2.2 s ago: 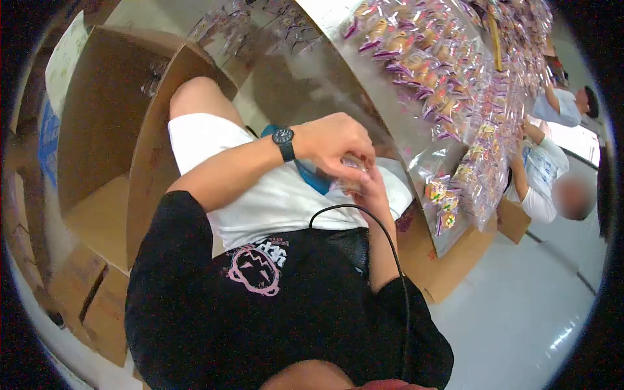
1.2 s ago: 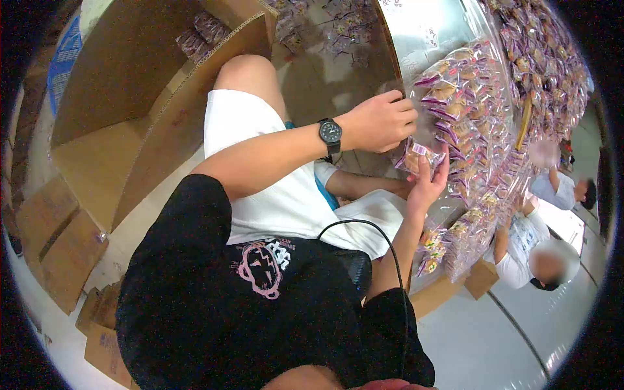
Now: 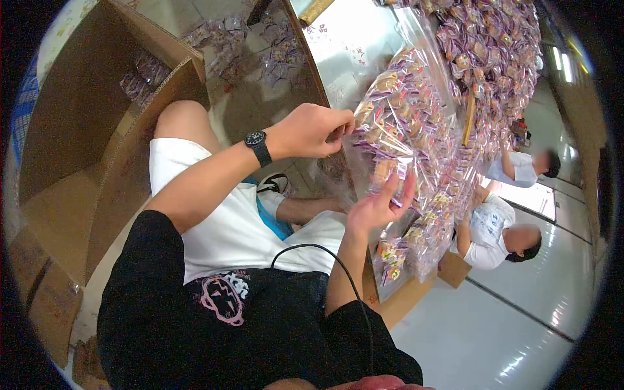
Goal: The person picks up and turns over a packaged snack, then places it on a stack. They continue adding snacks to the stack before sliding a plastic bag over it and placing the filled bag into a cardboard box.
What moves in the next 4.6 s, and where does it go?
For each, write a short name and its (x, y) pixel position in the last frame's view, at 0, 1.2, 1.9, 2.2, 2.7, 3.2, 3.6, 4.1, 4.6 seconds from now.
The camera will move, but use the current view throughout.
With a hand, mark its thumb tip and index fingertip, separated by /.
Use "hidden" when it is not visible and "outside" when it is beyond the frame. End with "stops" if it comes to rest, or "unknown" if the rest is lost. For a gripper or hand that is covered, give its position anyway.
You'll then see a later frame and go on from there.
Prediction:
purple-edged wrapped snack: (390, 175) (359, 158) (358, 155) (372, 173) (385, 190) (380, 205) (398, 200) (401, 180) (403, 165)
clear plastic bag with rows of snacks: (405, 122) (410, 128) (426, 148) (428, 152) (431, 162) (427, 163) (427, 163) (428, 151) (427, 139)
left hand: (340, 142)/(343, 132) (356, 128)/(364, 110) (361, 129)/(367, 113) (351, 136)/(350, 137) (359, 165)/(383, 160) (376, 177)/(404, 176) (394, 170)/(412, 168) (390, 168)/(409, 161) (398, 162)/(410, 152)
right hand: (394, 177)/(412, 172) (339, 159)/(358, 165) (345, 168)/(361, 165) (359, 181)/(381, 178) (370, 196)/(390, 193) (364, 206)/(394, 203) (383, 206)/(402, 198) (389, 189)/(406, 184) (401, 165)/(421, 155)

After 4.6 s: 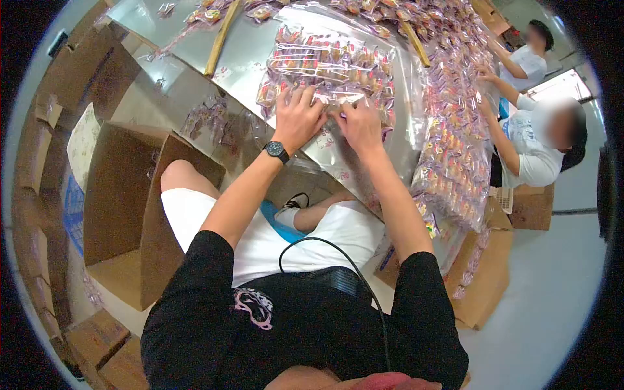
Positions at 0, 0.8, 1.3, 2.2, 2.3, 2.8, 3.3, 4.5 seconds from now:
left hand: (325, 112)/(323, 96) (322, 107)/(321, 89) (335, 113)/(334, 86) (333, 114)/(335, 90) (333, 114)/(333, 93) (334, 116)/(335, 94) (328, 131)/(336, 116) (266, 126)/(265, 118)
right hand: (335, 113)/(340, 92) (342, 112)/(344, 91) (335, 100)/(346, 80) (327, 77)/(340, 66) (323, 76)/(335, 66) (336, 105)/(340, 87) (385, 142)/(402, 120) (319, 124)/(339, 96)

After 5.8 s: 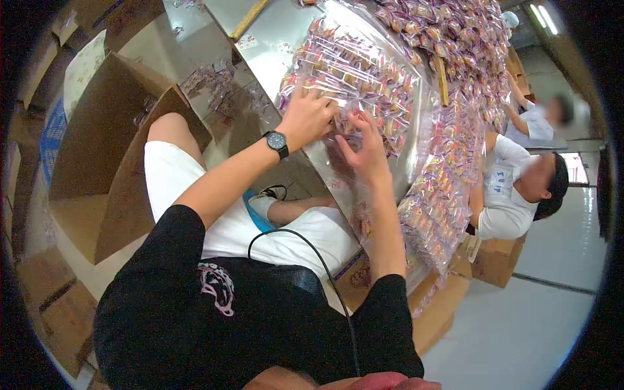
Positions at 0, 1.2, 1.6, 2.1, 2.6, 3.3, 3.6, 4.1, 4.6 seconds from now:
clear plastic bag with rows of snacks: (353, 83) (350, 73) (349, 74) (347, 73) (347, 72) (351, 74) (353, 75) (349, 71) (351, 68)
left hand: (326, 125)/(336, 100) (331, 108)/(334, 94) (335, 103)/(339, 91) (349, 120)/(357, 96) (341, 103)/(353, 89) (359, 108)/(365, 94) (357, 108)/(354, 97) (354, 111)/(361, 97) (352, 108)/(364, 94)
right hand: (340, 137)/(349, 116) (342, 112)/(352, 99) (344, 124)/(356, 95) (362, 119)/(376, 99) (360, 113)/(373, 97) (354, 128)/(365, 118) (365, 120)/(373, 116) (362, 127)/(367, 113) (367, 118)/(376, 112)

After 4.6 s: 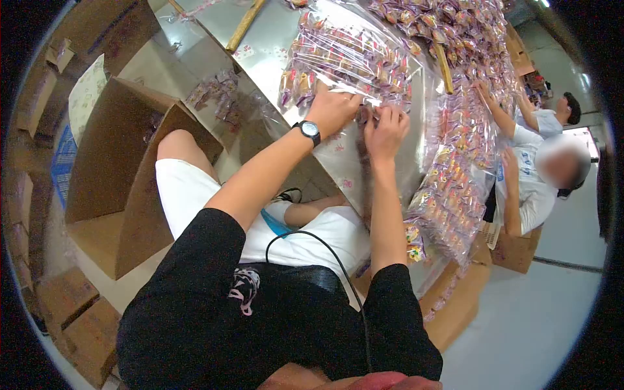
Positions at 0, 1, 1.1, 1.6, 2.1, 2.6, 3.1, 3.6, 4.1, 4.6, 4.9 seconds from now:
left hand: (356, 106)/(365, 91) (343, 98)/(350, 84) (344, 99)/(351, 87) (336, 99)/(351, 74) (333, 88)/(351, 73) (327, 88)/(341, 82) (335, 96)/(351, 83) (356, 97)/(366, 85) (362, 105)/(365, 92) (358, 101)/(369, 90) (361, 100)/(367, 86)
right hand: (371, 114)/(380, 108) (354, 110)/(369, 93) (354, 108)/(368, 90) (377, 115)/(385, 95) (363, 105)/(372, 86) (350, 101)/(371, 91) (377, 110)/(386, 95) (373, 112)/(382, 90) (376, 105)/(384, 93) stops

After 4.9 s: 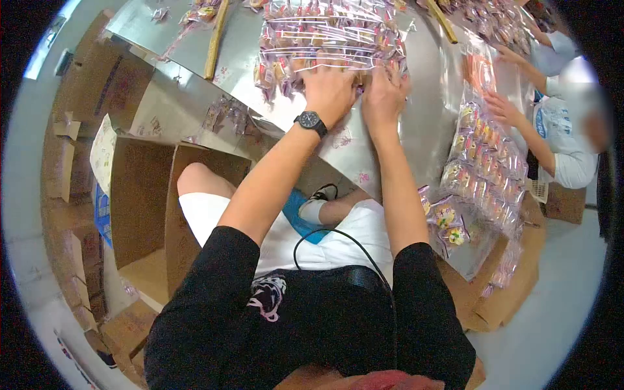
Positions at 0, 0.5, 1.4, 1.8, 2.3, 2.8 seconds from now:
left hand: (352, 82)/(354, 64) (350, 80)/(360, 58) (382, 80)/(389, 63) (378, 85)/(383, 69) (375, 91)/(382, 79) (360, 83)/(371, 59)
right hand: (372, 81)/(376, 64) (374, 87)/(375, 68) (396, 92)/(405, 74) (396, 86)/(407, 79) (398, 85)/(414, 78) (362, 89)/(374, 63)

